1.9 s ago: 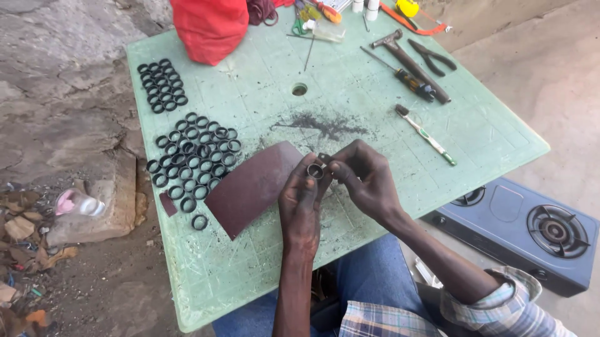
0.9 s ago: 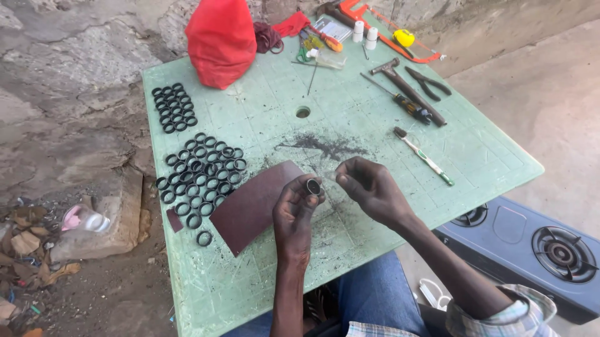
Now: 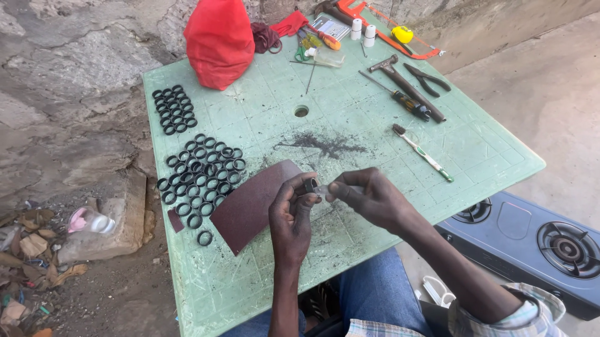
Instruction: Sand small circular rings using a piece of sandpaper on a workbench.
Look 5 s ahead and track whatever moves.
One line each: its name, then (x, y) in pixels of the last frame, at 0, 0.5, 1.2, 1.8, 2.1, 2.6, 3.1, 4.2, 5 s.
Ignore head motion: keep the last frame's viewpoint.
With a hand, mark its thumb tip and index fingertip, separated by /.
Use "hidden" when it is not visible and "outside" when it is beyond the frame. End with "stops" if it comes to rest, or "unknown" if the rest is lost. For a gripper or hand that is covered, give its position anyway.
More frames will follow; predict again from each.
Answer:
small black ring: (311, 185) (310, 187) (314, 186) (324, 200) (323, 196) (317, 198) (315, 195) (323, 198) (318, 201)
small metal blade: (322, 190) (330, 165) (322, 177) (327, 190) (329, 196) (326, 200) (325, 193) (323, 204) (323, 202)
left hand: (314, 192)/(313, 175) (304, 187)/(315, 178) (326, 197)/(316, 175) (332, 210)/(332, 184) (334, 205)/(327, 186) (329, 207)/(321, 184) (314, 199)/(320, 188) (324, 204)/(323, 190) (333, 212)/(323, 189)
right hand: (331, 190)/(331, 197) (338, 176)/(335, 176) (327, 183)/(317, 195) (330, 199)/(339, 213) (335, 193)/(334, 198) (331, 196)/(334, 207) (333, 191)/(331, 192) (331, 200)/(332, 210) (331, 199)/(331, 206)

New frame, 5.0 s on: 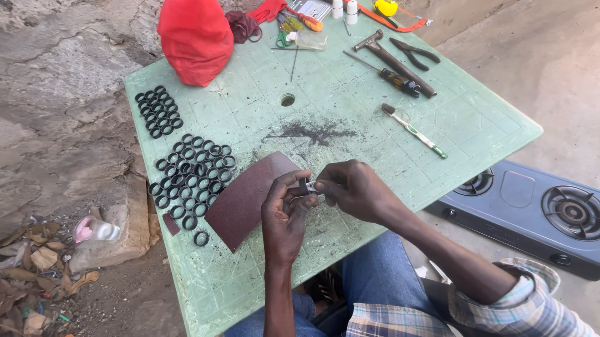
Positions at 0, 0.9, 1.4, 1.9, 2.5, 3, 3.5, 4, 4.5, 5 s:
small metal blade: (311, 186) (314, 191) (314, 192) (313, 192) (314, 190) (314, 195) (314, 196) (311, 168) (297, 169) (298, 177)
left hand: (320, 196)/(309, 173) (310, 190)/(311, 176) (300, 182)/(317, 188) (315, 196)/(308, 174) (311, 192)/(313, 183) (312, 197)/(312, 187) (312, 199)/(310, 182) (297, 190)/(309, 184) (301, 195)/(301, 181) (296, 197)/(296, 181)
right hand: (319, 183)/(321, 190) (319, 188)/(325, 199) (321, 179)/(321, 182) (320, 189)/(327, 200) (319, 181)/(320, 188) (318, 192)/(326, 200) (320, 190)/(327, 199) (319, 173)/(315, 176) (313, 180)/(315, 180) (314, 178)/(315, 183)

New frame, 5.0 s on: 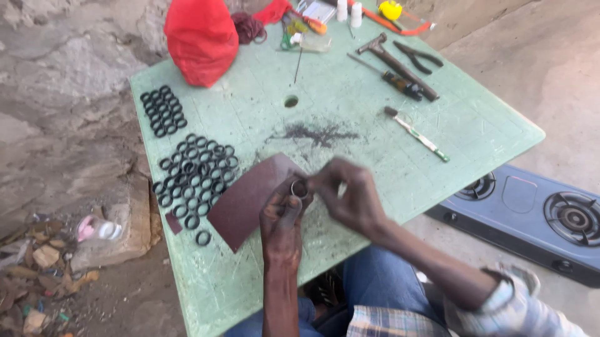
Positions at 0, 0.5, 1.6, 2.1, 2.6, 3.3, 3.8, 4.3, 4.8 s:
small black ring: (299, 189) (298, 190) (298, 186) (294, 183) (287, 186) (293, 187) (287, 188) (284, 193) (289, 194)
small metal blade: (301, 175) (298, 173) (299, 175) (302, 180) (302, 167) (297, 176) (295, 189) (296, 180) (290, 204)
left hand: (298, 195)/(298, 180) (293, 194)/(301, 179) (297, 195)/(290, 180) (297, 193)/(288, 175) (290, 196)/(281, 179) (295, 197)/(285, 182) (295, 196)/(286, 178) (296, 202)/(287, 181) (305, 202)/(287, 184)
right hand: (317, 177)/(317, 181) (316, 181)/(313, 176) (313, 185)/(310, 179) (310, 189)/(305, 187) (314, 184)/(309, 178) (311, 192)/(312, 193) (310, 191)/(312, 187) (314, 185)/(313, 180) (304, 205)/(302, 199)

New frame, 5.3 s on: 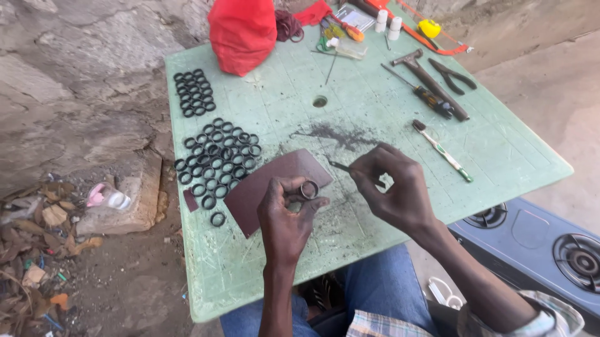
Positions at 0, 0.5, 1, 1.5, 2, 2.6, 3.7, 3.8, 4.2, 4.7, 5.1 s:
small black ring: (308, 189) (267, 160) (172, 94) (175, 79) (178, 79) (175, 80) (172, 73) stops
small metal blade: (338, 166) (357, 157) (353, 162) (402, 192) (402, 184) (394, 177) (377, 162) (376, 160) (382, 148) (369, 157) (356, 166)
small black ring: (249, 163) (249, 163) (249, 163) (249, 163) (249, 163) (249, 163) (249, 163) (256, 159) (268, 140) (330, 176) (333, 177)
left hand: (326, 199)/(304, 184) (279, 169)/(269, 154) (181, 103)/(178, 88) (178, 82)/(177, 79) (173, 89)/(180, 81) (171, 87)/(176, 74) (235, 139)/(235, 128) (253, 158)/(250, 142) (269, 148)/(266, 138) (334, 188)/(329, 165) (336, 192)/(326, 174)
right hand: (355, 172)/(352, 173) (370, 168)/(370, 165) (362, 170)/(364, 170) (410, 197)/(416, 201) (410, 187)/(416, 194) (403, 178)/(407, 183) (385, 170)/(387, 168) (385, 168)/(387, 168) (389, 156)/(391, 156) (350, 172)/(349, 157) (342, 191)/(335, 169)

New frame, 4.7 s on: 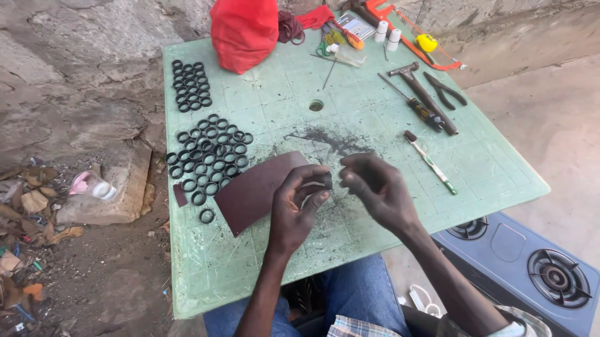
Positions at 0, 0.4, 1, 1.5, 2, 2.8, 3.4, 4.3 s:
small metal blade: (365, 165) (352, 173) (328, 187) (324, 191) (346, 175) hidden hidden hidden
small black ring: (326, 181) (330, 182) (328, 186) (323, 187) (347, 169) (329, 178) (349, 169) hidden
maroon sandpaper sheet: (262, 191) (262, 191) (262, 191) (262, 191) (262, 191) (274, 197) (284, 209) (277, 214)
left hand: (330, 193)/(327, 170) (332, 198)/(324, 179) (329, 199)/(318, 181) (327, 201)/(315, 175) (317, 185)/(306, 157) (314, 213)/(294, 164) (328, 241)/(303, 181) (318, 207)/(308, 177)
right hand: (346, 178)/(346, 163) (338, 197)/(332, 175) (342, 192)/(337, 177) (345, 192)/(339, 178) (354, 176)/(347, 164) (329, 188)/(327, 171) (348, 175)/(349, 161) (329, 185)/(330, 179)

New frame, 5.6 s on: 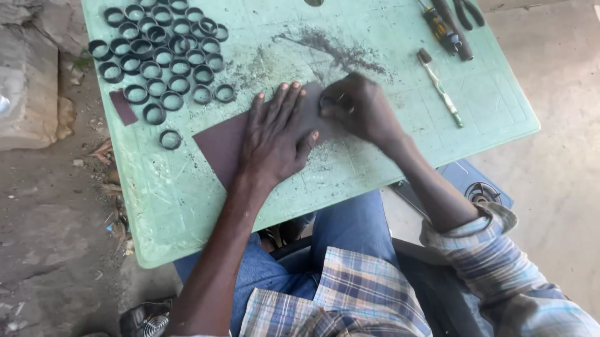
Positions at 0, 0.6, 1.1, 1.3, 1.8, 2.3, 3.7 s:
small black ring: (324, 106) (339, 130) (346, 110) (338, 118) (340, 125) (330, 96) (327, 120)
right hand: (325, 109)/(325, 98) (344, 134)/(338, 127) (349, 109)/(349, 103) (337, 118)/(338, 112) (342, 124)/(346, 122) (331, 93)/(343, 94) (333, 124)/(330, 117)

